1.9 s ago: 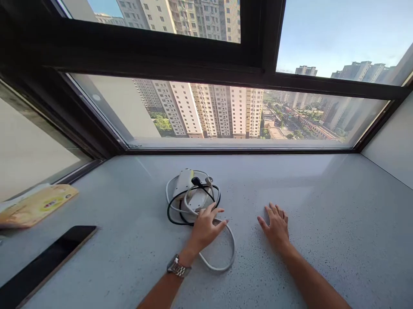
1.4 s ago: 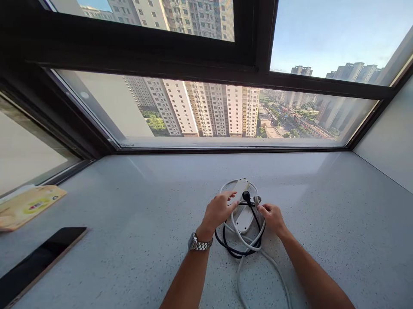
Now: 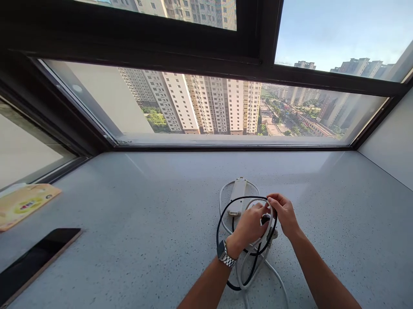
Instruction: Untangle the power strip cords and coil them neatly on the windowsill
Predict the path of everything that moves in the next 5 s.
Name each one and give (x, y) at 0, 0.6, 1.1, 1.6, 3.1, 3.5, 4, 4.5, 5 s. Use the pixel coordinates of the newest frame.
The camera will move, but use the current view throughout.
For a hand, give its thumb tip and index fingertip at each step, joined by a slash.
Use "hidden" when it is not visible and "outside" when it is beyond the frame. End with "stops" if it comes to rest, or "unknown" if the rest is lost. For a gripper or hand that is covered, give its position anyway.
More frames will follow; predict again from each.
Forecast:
cream power strip with black cord: (237, 197) (237, 196) (238, 194) (236, 200) (234, 202) (230, 204) (315, 199) (363, 208) (357, 209)
white power strip with white cord: (258, 233) (249, 232) (253, 214) (254, 212) (252, 212) (254, 205) (325, 203) (368, 216) (363, 222)
left hand: (270, 222)/(272, 215) (272, 210)/(268, 218) (237, 182)/(238, 192) (223, 206)/(225, 207) (122, 127)/(112, 153) outside outside (144, 179)/(151, 184) (163, 210)/(170, 212)
right hand: (268, 198)/(266, 198) (267, 206)/(263, 208) (267, 262)/(256, 235) (271, 262)/(284, 266) (246, 199)/(250, 185) (223, 214)/(215, 215) (297, 200)/(297, 198) (336, 196)/(338, 201) (284, 206)/(286, 201)

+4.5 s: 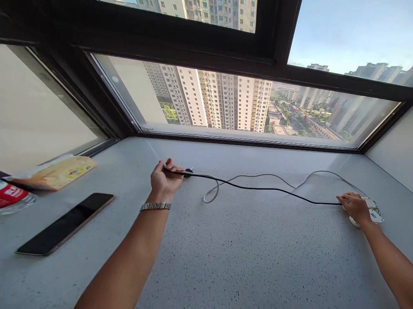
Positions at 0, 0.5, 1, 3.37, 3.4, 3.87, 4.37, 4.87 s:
cream power strip with black cord: (361, 203) (356, 204) (345, 205) (349, 201) (350, 201) (356, 197) (341, 199) (317, 207)
white power strip with white cord: (369, 218) (361, 217) (341, 181) stops
left hand: (165, 160)/(171, 164) (178, 189)/(184, 191) (157, 202)/(159, 204) (166, 209)/(167, 209) (167, 207)/(170, 205) (188, 173)/(190, 178) (23, 188)/(68, 193) (242, 169)/(243, 181)
right hand: (337, 195)/(340, 201) (286, 199)/(288, 195) (281, 218)/(296, 226) (297, 218)/(304, 228) (299, 219)/(307, 229) (297, 215)/(297, 197) (282, 191)/(288, 201) (234, 225)/(251, 227)

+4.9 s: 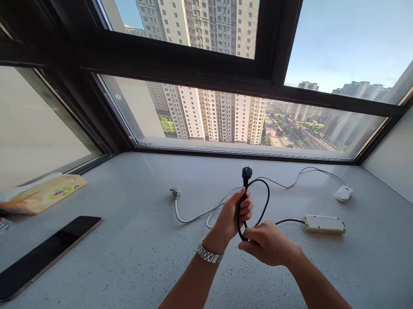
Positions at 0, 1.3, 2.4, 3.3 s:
cream power strip with black cord: (324, 224) (264, 257) (267, 227) (298, 232)
left hand: (244, 185)/(245, 198) (238, 183)/(232, 197) (251, 197)/(247, 209) (261, 216)/(263, 216)
right hand: (236, 248)/(255, 250) (237, 243)/(245, 204) (253, 225)/(250, 222) (270, 247)/(269, 247)

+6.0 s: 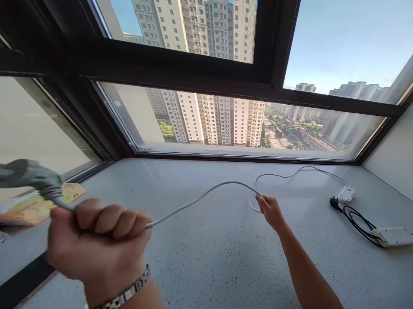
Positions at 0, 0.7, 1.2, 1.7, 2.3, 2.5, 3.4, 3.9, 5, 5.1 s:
white power strip with white cord: (347, 194) (346, 191) (347, 192) (346, 196) (338, 193) (336, 193) (294, 215) (290, 222) (262, 223) (262, 226)
left hand: (102, 201)/(122, 226) (272, 212)/(255, 219) (182, 178)/(189, 200) unknown
right hand: (256, 195)/(263, 209) (273, 206)/(248, 192) (243, 215)/(245, 204) (267, 199)/(275, 207) (247, 208)/(248, 220) (239, 214)/(248, 220) (253, 200)/(250, 205) (237, 218)/(241, 223) (269, 186)/(264, 194) (268, 188)/(262, 196)

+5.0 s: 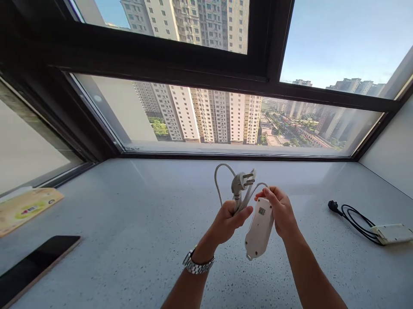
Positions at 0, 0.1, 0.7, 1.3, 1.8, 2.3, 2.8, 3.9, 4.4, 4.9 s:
cream power strip with black cord: (393, 233) (393, 233) (393, 233) (393, 233) (393, 233) (393, 233) (393, 233) (362, 225) (315, 224) hidden
white power strip with white cord: (259, 228) (259, 232) (266, 232) (271, 214) (270, 218) (268, 219) (317, 180) (327, 175) (325, 175) (324, 173)
left hand: (253, 207)/(235, 222) (261, 213)/(240, 224) (270, 231)/(265, 228) (257, 203)/(252, 200) (243, 201)/(240, 200) (231, 201)/(229, 198) (238, 200)/(234, 199) (247, 208)/(244, 204) (283, 238)/(279, 220) (248, 190)/(248, 211)
right hand: (266, 187)/(262, 195) (265, 188)/(259, 197) (250, 207)/(252, 205) (268, 192)/(270, 195) (246, 218)/(245, 215) (241, 235)/(244, 228) (308, 191)/(309, 181) (289, 192)/(293, 194) (248, 239)/(252, 218) (219, 231)/(247, 174)

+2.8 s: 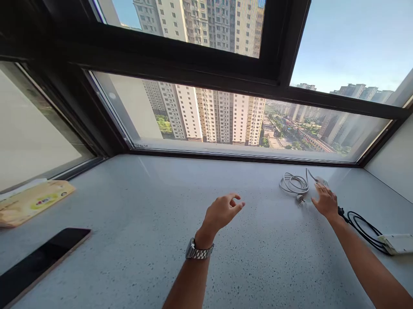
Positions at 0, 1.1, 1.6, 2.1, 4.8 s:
cream power strip with black cord: (396, 245) (375, 232) (339, 227) (322, 224) hidden
white power strip with white cord: (322, 185) (334, 181) (336, 180) (335, 178) hidden
left hand: (245, 201)/(240, 200) (254, 209)/(250, 206) (292, 242)/(286, 223) (258, 191)/(256, 213) unknown
right hand: (313, 196)/(314, 185) (294, 196)/(298, 197) (263, 240)/(264, 220) (231, 231)/(257, 175) (279, 214)/(276, 203)

